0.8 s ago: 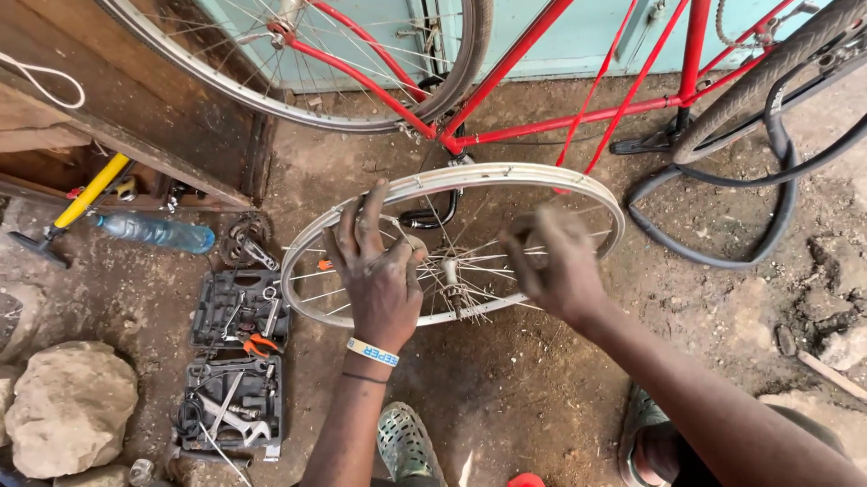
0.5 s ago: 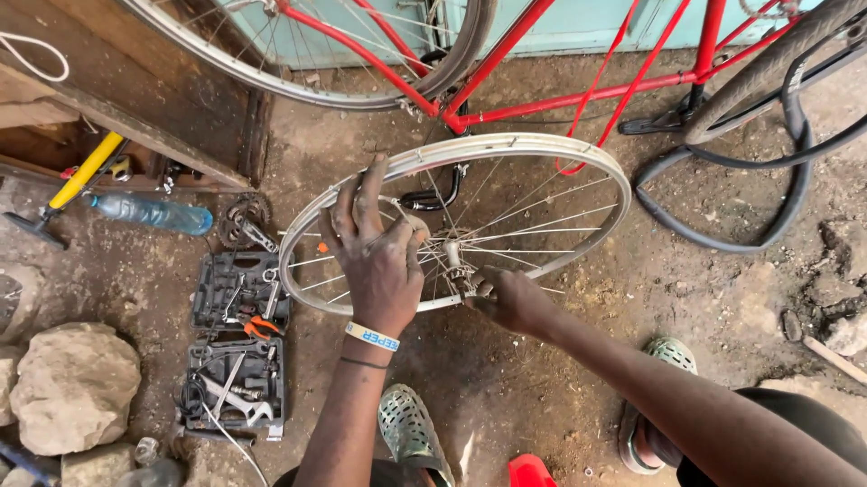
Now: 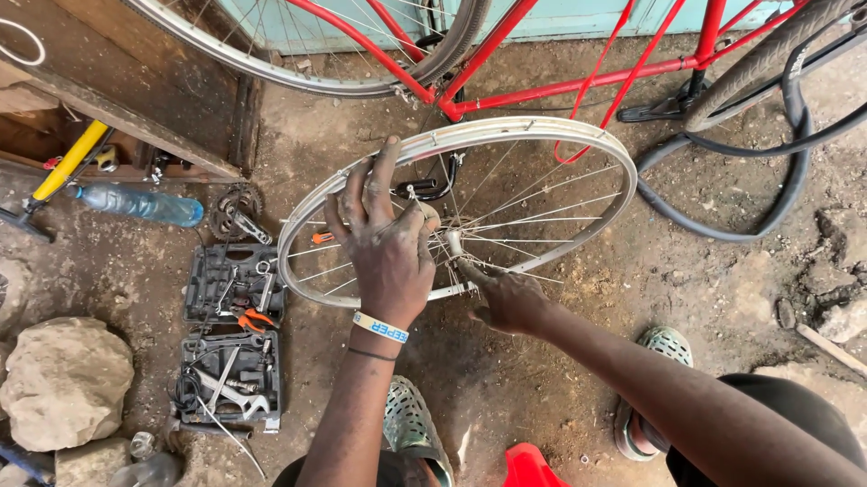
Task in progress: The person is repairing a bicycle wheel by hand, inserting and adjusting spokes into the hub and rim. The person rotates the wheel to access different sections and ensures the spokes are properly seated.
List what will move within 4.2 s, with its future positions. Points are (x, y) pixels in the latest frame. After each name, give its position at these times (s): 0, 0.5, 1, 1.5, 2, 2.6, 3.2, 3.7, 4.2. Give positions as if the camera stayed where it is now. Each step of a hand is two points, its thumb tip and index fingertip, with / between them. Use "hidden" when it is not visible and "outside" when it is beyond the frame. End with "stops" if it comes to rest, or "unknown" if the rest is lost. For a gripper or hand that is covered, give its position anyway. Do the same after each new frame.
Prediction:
left hand: (440, 217)/(430, 228) (448, 208)/(442, 217) (443, 201)/(440, 217) (422, 195)/(424, 214) (414, 201)/(416, 222) (426, 205)/(417, 214) (441, 212)/(423, 214) stops
right hand: (467, 314)/(460, 266) (475, 279)/(476, 265) (464, 293)/(468, 270) (447, 291)/(467, 259) (453, 284)/(462, 257) (467, 270)/(463, 257) (465, 267)/(464, 267) (466, 275)/(466, 274) (458, 288)/(464, 281)

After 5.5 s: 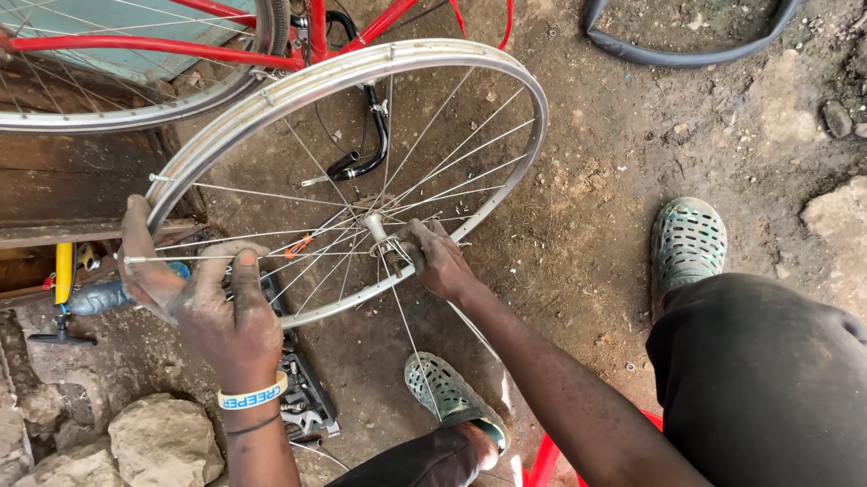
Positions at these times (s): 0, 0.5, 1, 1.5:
silver spoked bicycle wheel without tire: (347, 185) (351, 186) (357, 200) (356, 213)
left hand: (248, 254)/(261, 252) (248, 254)/(263, 254) (242, 273)/(270, 259) (239, 278)/(257, 287)
right hand: (403, 245)/(401, 243) (406, 247)/(420, 232) (421, 229)/(429, 250) (469, 232)/(473, 232)

